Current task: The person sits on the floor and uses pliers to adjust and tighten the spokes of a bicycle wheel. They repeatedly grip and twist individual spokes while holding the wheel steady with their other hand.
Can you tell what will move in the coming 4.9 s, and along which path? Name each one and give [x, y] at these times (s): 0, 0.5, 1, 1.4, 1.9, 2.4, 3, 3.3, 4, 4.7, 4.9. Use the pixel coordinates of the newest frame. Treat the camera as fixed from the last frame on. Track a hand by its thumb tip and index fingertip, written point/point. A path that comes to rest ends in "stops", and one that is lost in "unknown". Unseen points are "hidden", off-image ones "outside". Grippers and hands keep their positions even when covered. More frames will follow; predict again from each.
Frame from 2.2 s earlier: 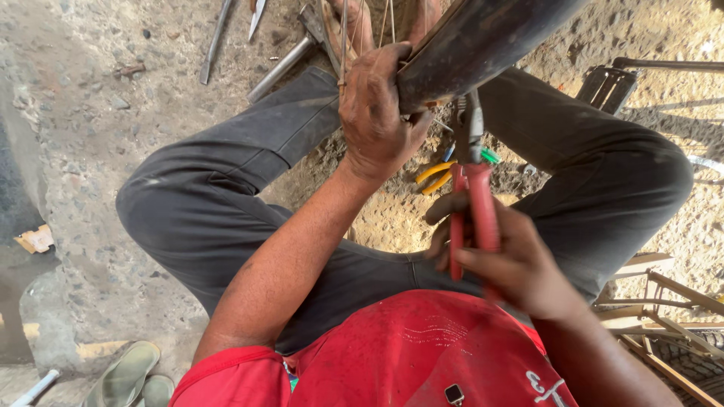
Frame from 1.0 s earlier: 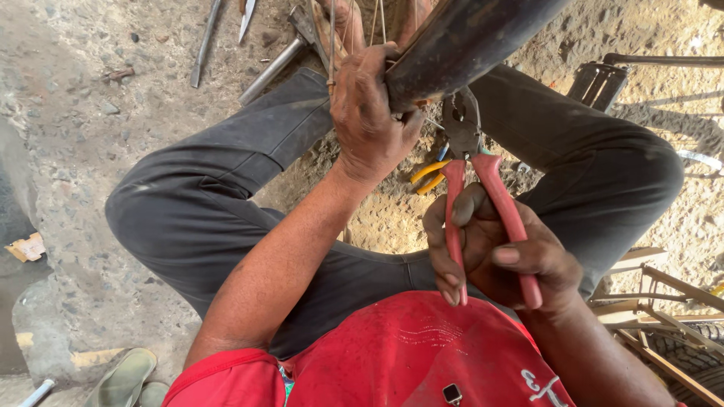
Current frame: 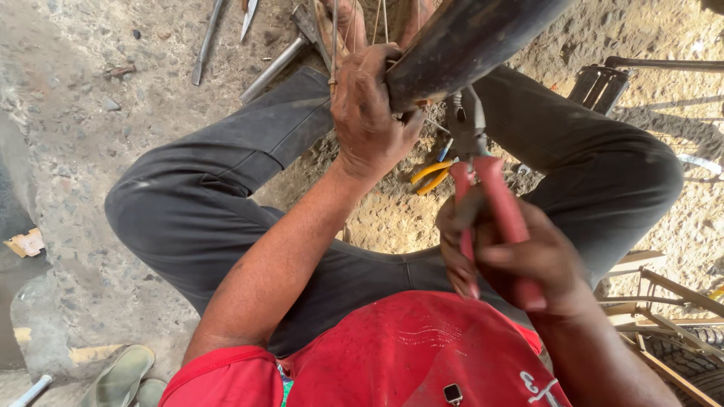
red-handled pliers: [477, 181] [467, 173] [452, 173] [455, 177] [477, 182] [482, 180] [478, 176] [479, 180] [480, 181] stops
bicycle wheel with black mudguard: [443, 47] [448, 37] [447, 35] [449, 33] [448, 40] [445, 41] [441, 42] [440, 46] [444, 42] stops
right hand: [460, 256]/[444, 226] [471, 256]/[446, 223] [425, 240]/[429, 214] [433, 248]/[429, 209] [522, 272]/[443, 195] [530, 264]/[460, 206] [461, 260]/[434, 213] [485, 273]/[447, 219] [518, 262]/[453, 209] [537, 262]/[468, 223] [550, 259]/[478, 217]

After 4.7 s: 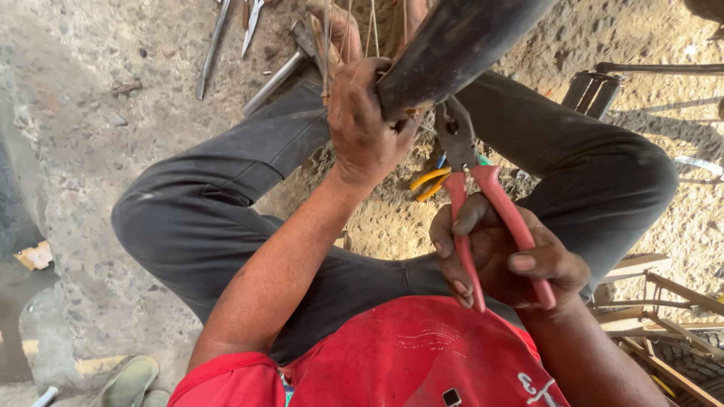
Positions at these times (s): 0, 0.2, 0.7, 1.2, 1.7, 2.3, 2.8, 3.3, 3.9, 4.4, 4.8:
red-handled pliers: [473, 185] [478, 185] [474, 183] [458, 189] [434, 178] [384, 180] stops
bicycle wheel with black mudguard: [434, 52] [435, 53] [437, 52] [435, 45] [432, 47] [437, 13] [442, 32] [443, 36] [456, 26] [443, 61] [434, 86]
left hand: [419, 103]/[380, 64] [419, 106]/[383, 66] [417, 106]/[383, 65] [421, 102]/[380, 69] [424, 105]/[379, 69] [413, 107]/[374, 63] [418, 106]/[380, 63] [415, 116]/[380, 69] [428, 120]/[384, 73] unknown
right hand: [529, 263]/[462, 226] [542, 260]/[472, 220] [534, 259]/[461, 215] [470, 270]/[433, 220] [433, 218]/[442, 213] [459, 97]/[429, 105] [457, 99]/[451, 105] [408, 144]/[410, 129] [372, 165]/[384, 123] [394, 156]/[406, 124] [386, 154]/[399, 141]

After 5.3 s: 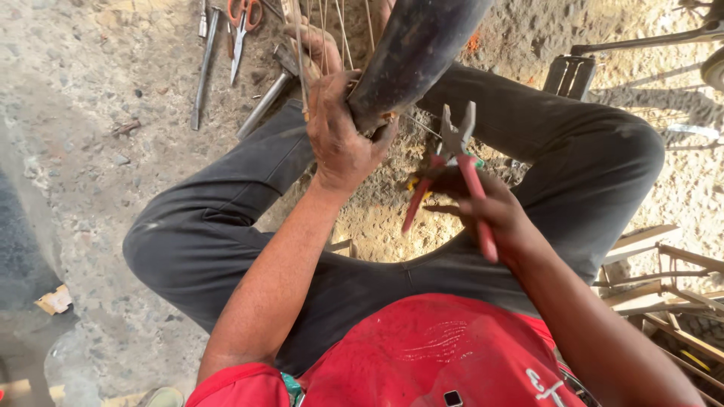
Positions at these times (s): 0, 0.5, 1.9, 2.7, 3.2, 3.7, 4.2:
red-handled pliers: [452, 170] [444, 190] [442, 187] [437, 181] [436, 187] [448, 173] [442, 181]
right hand: [459, 202]/[434, 171] [478, 222]/[433, 197] [455, 231]/[437, 207] [441, 246]/[434, 202] [491, 245]/[424, 191] [497, 230]/[446, 196] [477, 253]/[435, 191]

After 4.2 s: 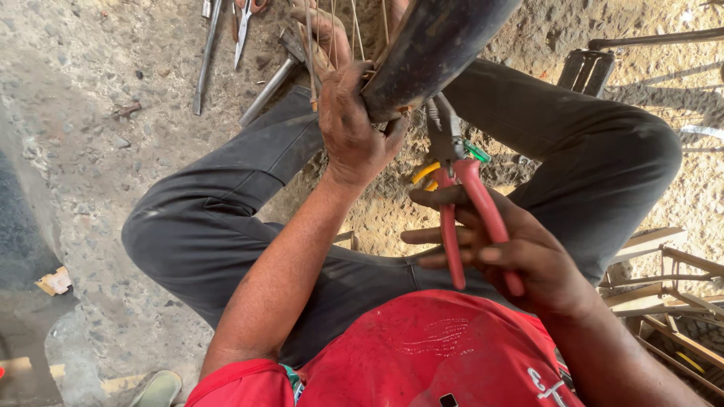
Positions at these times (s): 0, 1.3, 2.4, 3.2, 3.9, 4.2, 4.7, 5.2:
red-handled pliers: [456, 179] [461, 171] [458, 174] [451, 171] [457, 175] [454, 177] [471, 171] [289, 241]
bicycle wheel with black mudguard: [412, 50] [409, 48] [410, 48] [414, 47] [417, 49] [424, 53] [417, 55] [159, 126]
left hand: [401, 102]/[364, 63] [401, 103]/[365, 63] [401, 102]/[363, 63] [400, 103]/[364, 63] [403, 105]/[366, 66] [407, 101]/[367, 68] [403, 100]/[365, 67] [272, 169]/[210, 164]
right hand: [487, 254]/[444, 187] [507, 250]/[442, 193] [457, 253]/[437, 195] [480, 253]/[432, 200] [514, 248]/[444, 195] [514, 247]/[441, 195] [470, 251]/[453, 189] [324, 319]/[316, 292]

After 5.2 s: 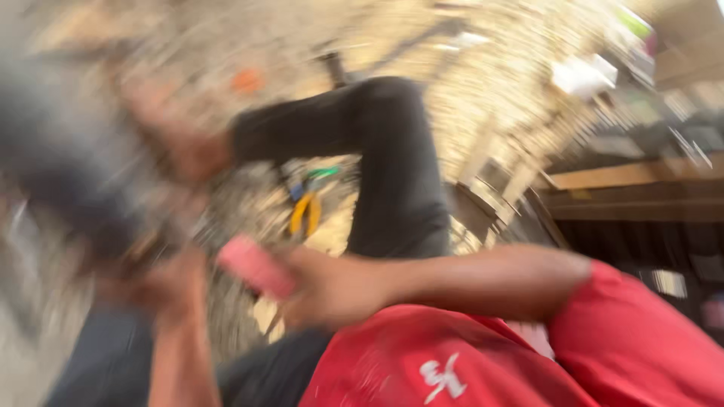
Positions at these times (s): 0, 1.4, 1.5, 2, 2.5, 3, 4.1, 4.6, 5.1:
red-handled pliers: [240, 258] [382, 155] [377, 154] [379, 158] [377, 163] [380, 161] [373, 146] [394, 156] [383, 153]
bicycle wheel with black mudguard: [74, 170] [309, 48] [311, 48] [315, 46] [309, 49] [303, 53] outside [309, 33] [313, 39]
left hand: [214, 193]/[141, 199] [326, 95]/[272, 70] [325, 97]/[273, 72] [322, 100]/[274, 67] [318, 98]/[271, 69] [316, 102]/[264, 77] [313, 92]/[255, 62] [330, 91]/[264, 55] [333, 88]/[269, 58]
right hand: [293, 329]/[279, 304] [408, 228]/[369, 180] [410, 225]/[368, 185] [414, 227]/[363, 176] [392, 234]/[374, 196] [426, 225]/[362, 179] [395, 218]/[392, 174] [415, 221]/[375, 168] [409, 216]/[372, 191]

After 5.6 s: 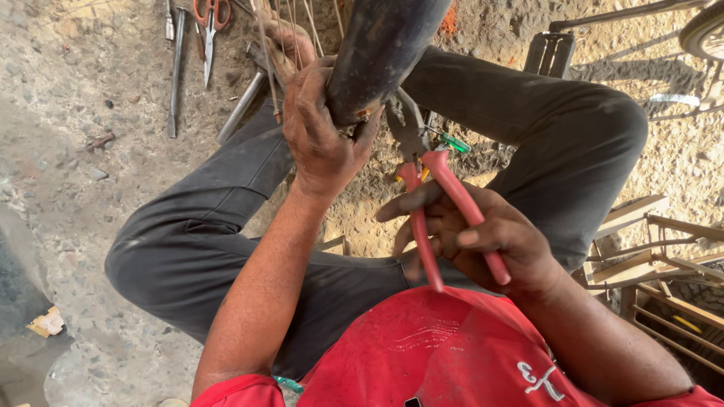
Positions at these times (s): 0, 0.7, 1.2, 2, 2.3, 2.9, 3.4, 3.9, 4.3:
red-handled pliers: [423, 173] [424, 173] [429, 174] [427, 170] [436, 181] [376, 164] [384, 162] [376, 158] [417, 73]
bicycle wheel with black mudguard: [368, 52] [372, 52] [371, 52] [370, 49] [361, 78] [348, 104] [332, 78] [326, 90] [340, 85]
left hand: [384, 98]/[331, 71] [383, 99]/[330, 71] [386, 97]/[331, 70] [383, 98]/[330, 72] [382, 104]/[323, 78] [381, 106]/[318, 81] [379, 96]/[302, 73] [374, 110]/[296, 88] [382, 126]/[294, 98]
right hand: [465, 247]/[415, 202] [433, 249]/[410, 211] [453, 246]/[411, 211] [431, 235]/[426, 178] [448, 246]/[422, 213] [379, 183]/[384, 182] [390, 184]/[390, 180] [382, 163]/[402, 168] [413, 103]/[408, 106]

